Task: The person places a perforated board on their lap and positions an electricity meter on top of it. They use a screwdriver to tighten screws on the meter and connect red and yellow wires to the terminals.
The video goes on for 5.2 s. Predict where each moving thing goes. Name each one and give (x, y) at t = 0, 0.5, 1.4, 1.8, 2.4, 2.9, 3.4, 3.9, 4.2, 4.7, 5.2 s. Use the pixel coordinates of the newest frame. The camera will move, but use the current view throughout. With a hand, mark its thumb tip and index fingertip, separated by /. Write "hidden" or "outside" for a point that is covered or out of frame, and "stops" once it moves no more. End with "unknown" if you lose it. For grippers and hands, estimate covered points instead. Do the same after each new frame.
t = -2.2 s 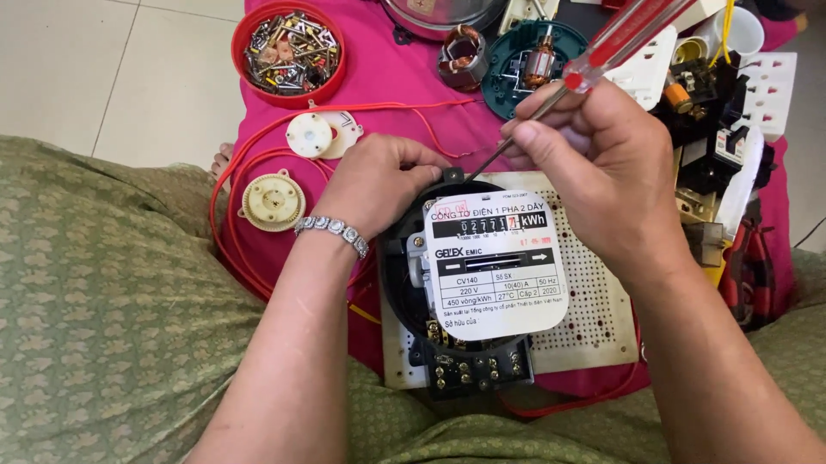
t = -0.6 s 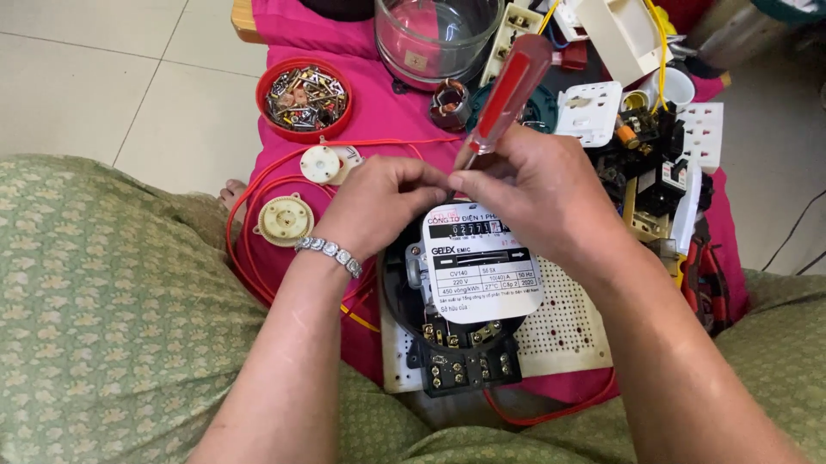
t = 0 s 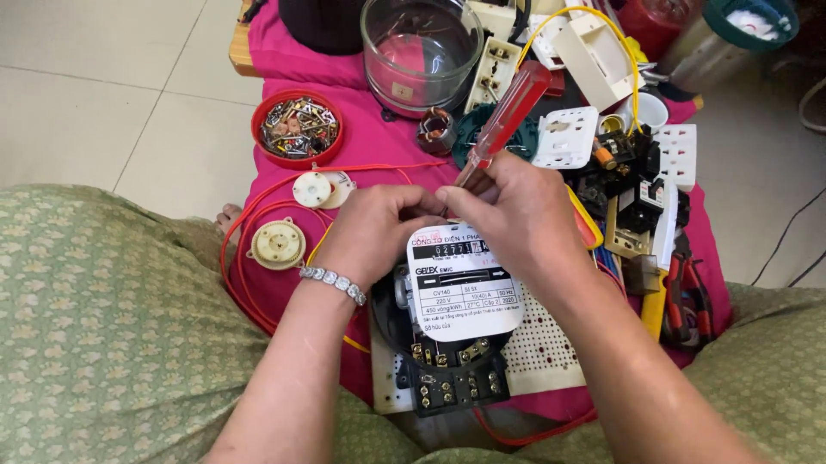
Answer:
red-handled screwdriver: (490, 139) (495, 142) (492, 149) (486, 145) (463, 177) (484, 154) (521, 159) (527, 174) (533, 178) (563, 173) (548, 183)
left hand: (430, 230)/(438, 217) (432, 231)/(435, 216) (427, 236)/(436, 221) (430, 236)/(435, 223) (432, 229)/(433, 217) (389, 212)/(404, 198) (394, 227)/(410, 226) stops
right hand: (452, 197)/(460, 196) (465, 161)/(468, 128) (458, 167)/(471, 159) (442, 152)/(468, 161) (500, 26)/(474, 126) (520, 74)/(493, 66) (540, 111)/(536, 102) (545, 130)/(552, 131) (555, 117)/(577, 131) (591, 114)/(590, 125) (585, 121)/(586, 139)

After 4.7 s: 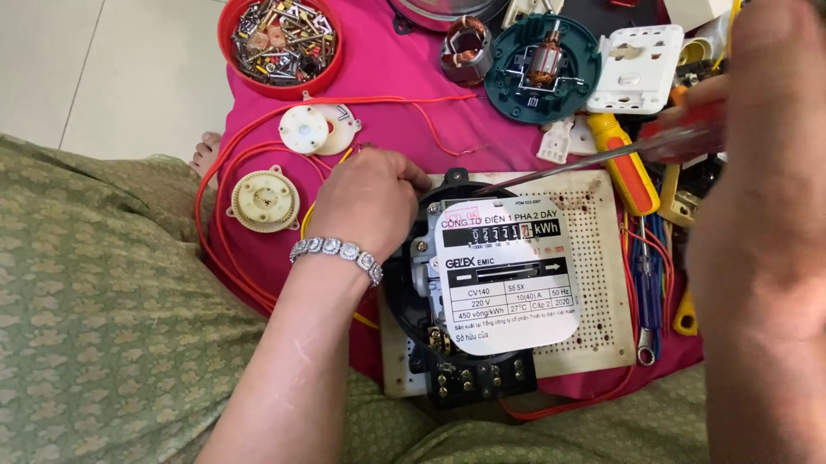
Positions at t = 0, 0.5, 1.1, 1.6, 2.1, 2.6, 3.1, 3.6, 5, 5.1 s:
red-handled screwdriver: (658, 142) (629, 156) (627, 149) (617, 146) (588, 144) (583, 134) (589, 141) (585, 145) (571, 144) (571, 129)
right hand: (734, 52)/(715, 69) (714, 63)/(705, 91) (708, 47)/(712, 80) (670, 46)/(722, 69) (556, 107)/(617, 96) (561, 81)/(622, 79) (583, 120)/(615, 88) (586, 128)/(612, 104) (561, 103)/(606, 108) (569, 82)/(620, 93)

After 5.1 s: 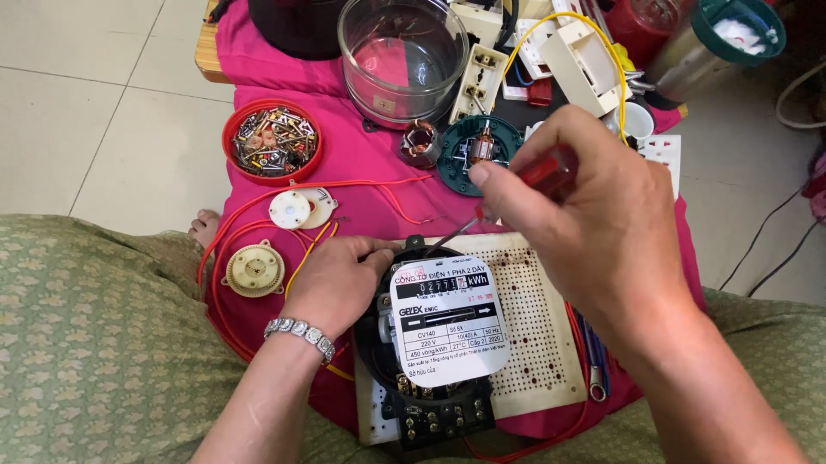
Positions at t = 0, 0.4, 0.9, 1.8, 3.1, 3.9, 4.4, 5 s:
red-handled screwdriver: (492, 208) (471, 210) (464, 203) (464, 198) (438, 180) (526, 193) (508, 207) (496, 212)
left hand: (382, 259)/(391, 258) (383, 258)/(387, 256) (398, 246)/(428, 235) (435, 249)/(431, 247) (428, 248)/(432, 233) (395, 256)/(409, 235) stops
right hand: (487, 175)/(522, 184) (446, 221)/(469, 201) (432, 186)/(476, 204) (442, 75)/(449, 213) (409, 216)/(407, 178) (510, 203)/(515, 161) (493, 220)/(497, 187) (475, 229)/(477, 193)

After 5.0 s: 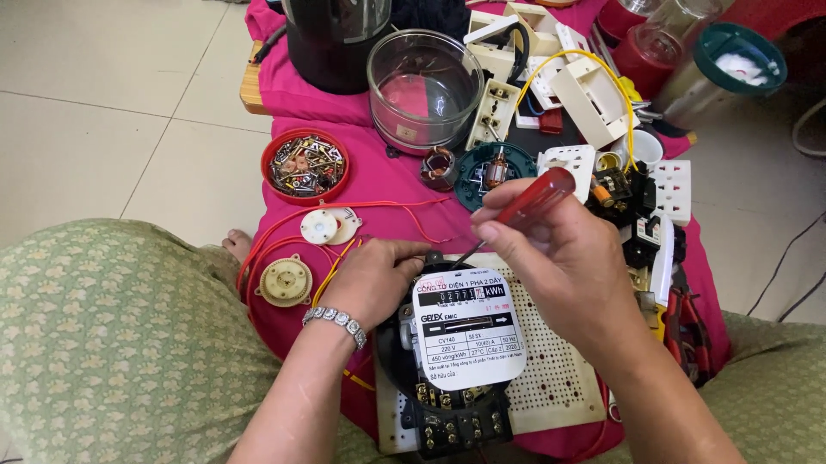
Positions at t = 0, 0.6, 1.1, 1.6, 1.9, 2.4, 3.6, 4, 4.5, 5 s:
red-handled screwdriver: (506, 222) (501, 221) (606, 201) (540, 256) stops
left hand: (415, 266)/(427, 252) (415, 267)/(428, 252) (415, 267)/(427, 252) (416, 261)/(416, 254) (402, 275)/(393, 264) (394, 318)/(386, 295) (382, 316)/(383, 308) (380, 319)/(382, 315) (381, 320)/(381, 311) (328, 253)/(326, 229)
right hand: (487, 236)/(487, 204) (481, 238)/(482, 205) (630, 179)/(641, 161) (593, 266)/(559, 273) (547, 301)/(539, 292) (505, 338)/(506, 307) (508, 340)/(504, 312) (509, 341)/(502, 313) (504, 340)/(500, 308) (508, 328)/(507, 307)

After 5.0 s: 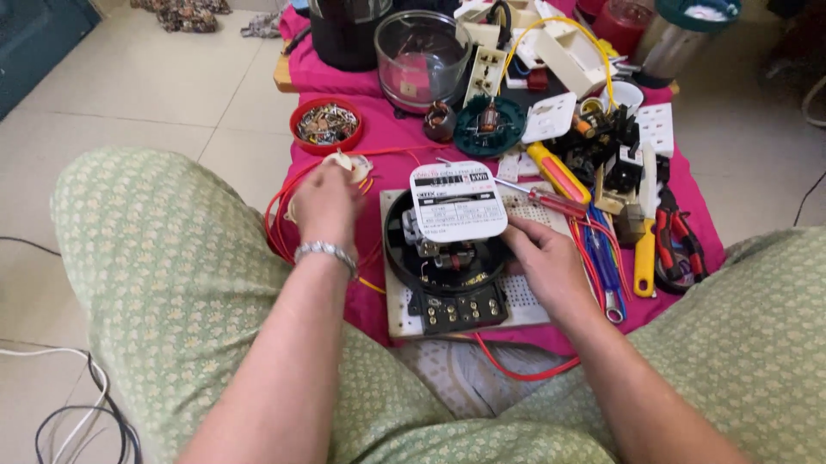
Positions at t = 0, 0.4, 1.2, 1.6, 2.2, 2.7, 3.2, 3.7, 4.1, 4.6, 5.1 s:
red bowl of screws: (327, 125) (327, 125) (325, 128) (323, 124) (440, 109) (539, 158) (560, 227) (554, 240) stops
left hand: (344, 174)/(342, 164) (317, 138)/(302, 140) (312, 144)/(299, 156) (295, 143)/(305, 154) (394, 114)/(398, 127) (455, 110)/(451, 131) (413, 167)/(400, 197) (431, 157)/(438, 178) (430, 159)/(428, 197) (438, 162)/(429, 207) (437, 162)/(426, 212)
right hand: (499, 230)/(499, 221) (515, 210)/(503, 204) (503, 196)/(494, 190) (508, 195)/(498, 189) (537, 147)/(523, 152) (575, 173)/(581, 155) (600, 229)/(591, 209) (592, 239)/(589, 225) (607, 242)/(602, 238) (565, 266)/(558, 253) (560, 266)/(555, 254)

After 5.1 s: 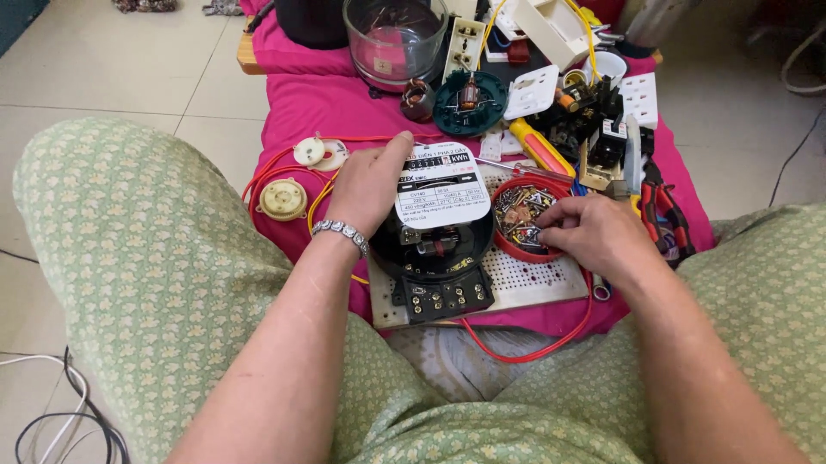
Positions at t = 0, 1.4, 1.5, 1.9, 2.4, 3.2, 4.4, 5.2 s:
small metal screw: hidden (538, 205) (539, 201) (542, 197) (537, 196) (540, 193) (487, 268) (485, 271)
right hand: (547, 241)/(542, 229) (547, 216)/(544, 197) (547, 210)/(543, 191) (548, 201)/(551, 182) (551, 190)/(556, 175) (550, 197)/(548, 175) (497, 279)/(491, 265) (496, 287)/(489, 276)

